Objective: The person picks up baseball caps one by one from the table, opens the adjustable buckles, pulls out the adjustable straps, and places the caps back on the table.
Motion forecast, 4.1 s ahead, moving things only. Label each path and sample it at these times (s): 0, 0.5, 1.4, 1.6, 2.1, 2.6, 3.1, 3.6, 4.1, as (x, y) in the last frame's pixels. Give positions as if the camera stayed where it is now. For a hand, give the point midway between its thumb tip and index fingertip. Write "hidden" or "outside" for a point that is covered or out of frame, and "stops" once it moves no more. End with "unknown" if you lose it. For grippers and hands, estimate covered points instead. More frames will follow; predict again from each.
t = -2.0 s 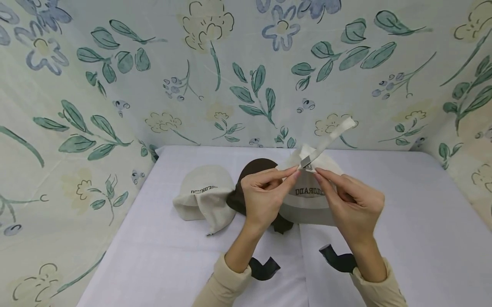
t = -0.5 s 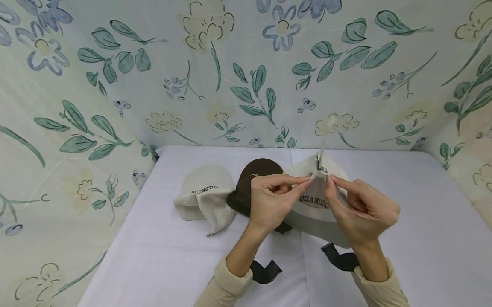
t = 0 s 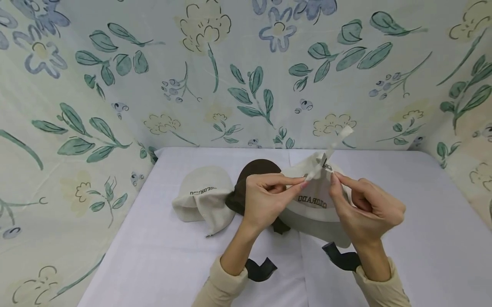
white baseball cap: (316, 196) (315, 196) (315, 196) (315, 196) (314, 195) (313, 197) (307, 200) (302, 215) (290, 232)
left hand: (309, 185) (301, 184) (298, 191) (296, 191) (297, 196) (296, 212) (282, 184) (284, 180) (303, 196)
right hand: (345, 175) (349, 173) (349, 174) (351, 173) (350, 174) (353, 173) (322, 200) (318, 242) (290, 276)

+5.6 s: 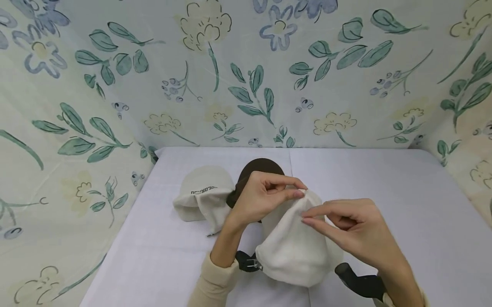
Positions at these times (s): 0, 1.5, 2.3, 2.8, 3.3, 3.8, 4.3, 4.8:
white baseball cap: (298, 239) (301, 225) (310, 217) (312, 218) (320, 215) (334, 203) (340, 190) (332, 197)
left hand: (307, 194) (312, 190) (301, 186) (303, 186) (311, 184) (330, 171) (338, 163) (328, 180)
right hand: (311, 223) (320, 196) (335, 192) (338, 192) (347, 190) (362, 177) (363, 166) (352, 184)

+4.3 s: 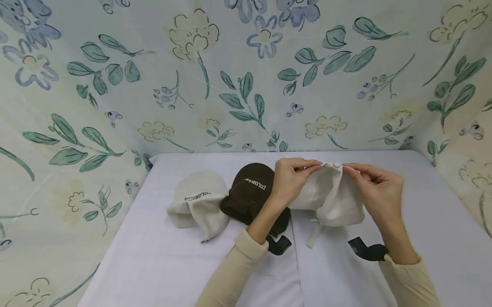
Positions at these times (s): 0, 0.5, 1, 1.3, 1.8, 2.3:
white baseball cap: (329, 193) (323, 200) stops
left hand: (326, 166) (318, 183) (316, 190) stops
right hand: (352, 168) (342, 186) (340, 194) stops

